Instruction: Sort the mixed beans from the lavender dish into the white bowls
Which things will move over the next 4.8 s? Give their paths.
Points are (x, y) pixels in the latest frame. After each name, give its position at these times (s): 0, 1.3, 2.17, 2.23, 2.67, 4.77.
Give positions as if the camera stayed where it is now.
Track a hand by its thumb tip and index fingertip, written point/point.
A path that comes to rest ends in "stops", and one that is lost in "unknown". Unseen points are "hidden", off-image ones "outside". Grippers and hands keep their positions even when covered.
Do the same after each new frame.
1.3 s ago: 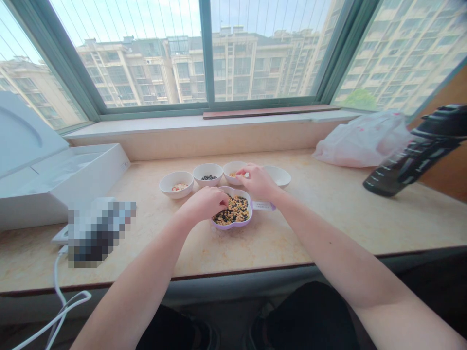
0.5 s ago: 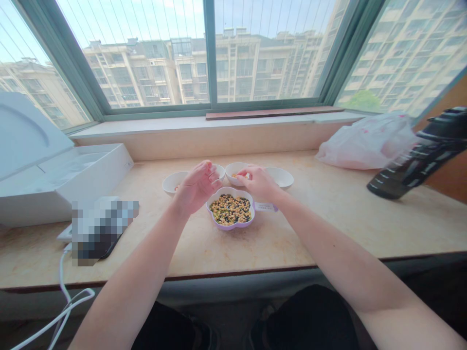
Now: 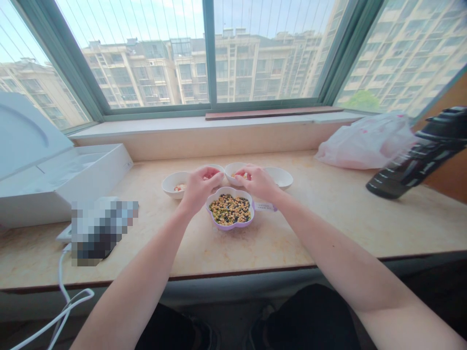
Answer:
yellow bean: (221, 174) (227, 182) (249, 169) (249, 169) (245, 173) hidden
left hand: (223, 174)/(221, 178) (226, 184)/(228, 186) (219, 209)/(223, 215) (219, 209)/(224, 215) unknown
right hand: (235, 177)/(234, 180) (229, 183)/(226, 186) (248, 169)/(247, 174) (248, 170)/(248, 175) (243, 172)/(244, 177) unknown

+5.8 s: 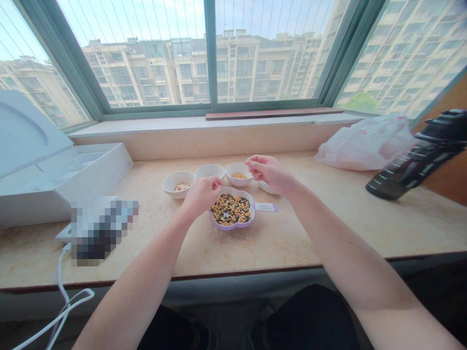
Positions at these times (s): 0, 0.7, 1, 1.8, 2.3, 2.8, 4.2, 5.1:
small green bean: (247, 162) (270, 174) hidden hidden hidden hidden hidden hidden
yellow bean: hidden hidden hidden (235, 206) (242, 193) (222, 172) (232, 181) (246, 172)
left hand: (219, 187)/(223, 190) (229, 206)/(234, 209) (230, 211)/(235, 214) (230, 207)/(232, 213) (244, 199)/(244, 196) (223, 173)/(221, 178) (231, 184)/(232, 185) (231, 209)/(236, 214)
right hand: (245, 164)/(246, 170) (272, 177)/(270, 179) (256, 171)/(257, 174) (249, 173)/(250, 176) (247, 173)/(248, 177) (246, 173)/(247, 179) (230, 184)/(230, 191) (246, 172)/(245, 176)

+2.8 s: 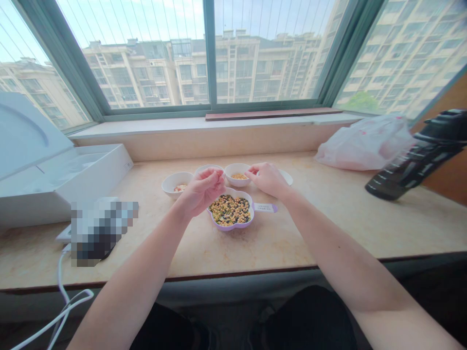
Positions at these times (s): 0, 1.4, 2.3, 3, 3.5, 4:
yellow bean: (221, 172) (232, 182) (246, 172) hidden hidden hidden
yellow bean: hidden hidden hidden (235, 202) (211, 165) (194, 157)
left hand: (222, 174)/(220, 179) (230, 184)/(231, 186) (231, 209)/(235, 215) (233, 203)/(233, 208) (216, 160)/(214, 178) (196, 152)/(205, 168)
right hand: (245, 173)/(246, 179) (229, 184)/(230, 191) (245, 173)/(244, 176) (241, 175)/(240, 179) (237, 177)/(236, 181) (232, 182)/(232, 187)

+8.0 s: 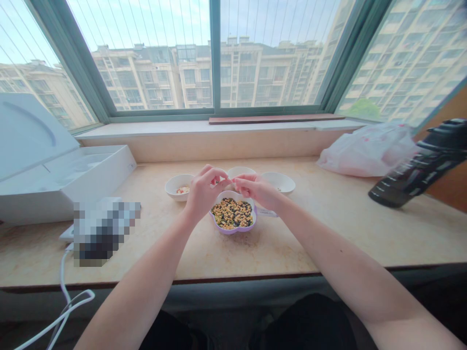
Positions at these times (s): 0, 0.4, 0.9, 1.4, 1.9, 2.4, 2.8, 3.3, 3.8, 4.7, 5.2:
yellow bean: (229, 181) (232, 185) (235, 178) (246, 174) hidden hidden hidden hidden hidden hidden hidden
black bean: hidden hidden hidden hidden hidden (240, 208) (224, 175) (210, 166) (217, 169) (211, 174) hidden
left hand: (229, 180)/(227, 181) (232, 188)/(235, 188) (228, 194)/(231, 193) (235, 222)/(235, 224) (236, 222)/(237, 227) (241, 212)/(237, 216) (226, 176)/(224, 181) (213, 166)/(210, 173) (222, 169)/(219, 176) (211, 175)/(213, 177) (213, 182)/(217, 178)
right hand: (233, 182)/(234, 190) (231, 191)/(228, 192) (235, 181)/(234, 183) (248, 175)/(243, 174) (235, 185)/(232, 187) (234, 188)/(231, 189) (233, 187)/(230, 189) (233, 187)/(231, 189) (233, 187)/(230, 189) (233, 189)/(229, 190) (231, 201)/(225, 201)

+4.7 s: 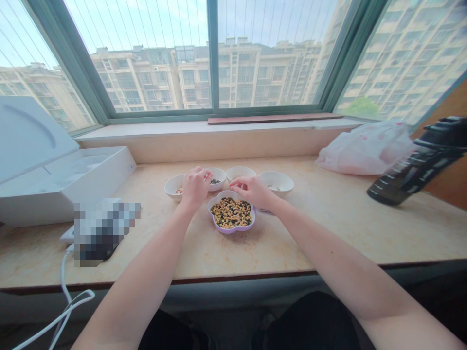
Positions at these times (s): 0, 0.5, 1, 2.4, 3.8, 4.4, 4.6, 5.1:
yellow bean: hidden hidden hidden (241, 173) (232, 181) (249, 174) (248, 175) hidden
left hand: (211, 176)/(212, 178) (213, 183)/(217, 179) (220, 190)/(225, 188) (219, 190)/(224, 188) (221, 191)/(226, 190) (236, 212)/(242, 214) (238, 224)/(247, 223) (226, 201)/(232, 206)
right hand: (232, 189)/(228, 190) (230, 201)/(225, 201) (227, 222)/(225, 223) (242, 170)/(244, 175) (231, 184)/(232, 187) (248, 176)/(247, 178) (247, 176)/(245, 180) (231, 194)/(238, 206)

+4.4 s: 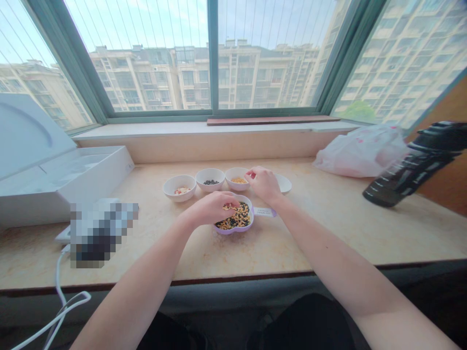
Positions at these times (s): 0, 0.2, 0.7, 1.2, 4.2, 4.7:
left hand: (234, 212)/(240, 214) (236, 225)/(244, 223) (224, 201)/(230, 206) (218, 218)/(226, 228) (212, 191)/(221, 197) (220, 211)/(230, 219)
right hand: (246, 176)/(245, 179) (245, 176)/(243, 181) (229, 194)/(236, 206) (226, 211)/(241, 225) (238, 211)/(223, 215) (245, 197)/(234, 201)

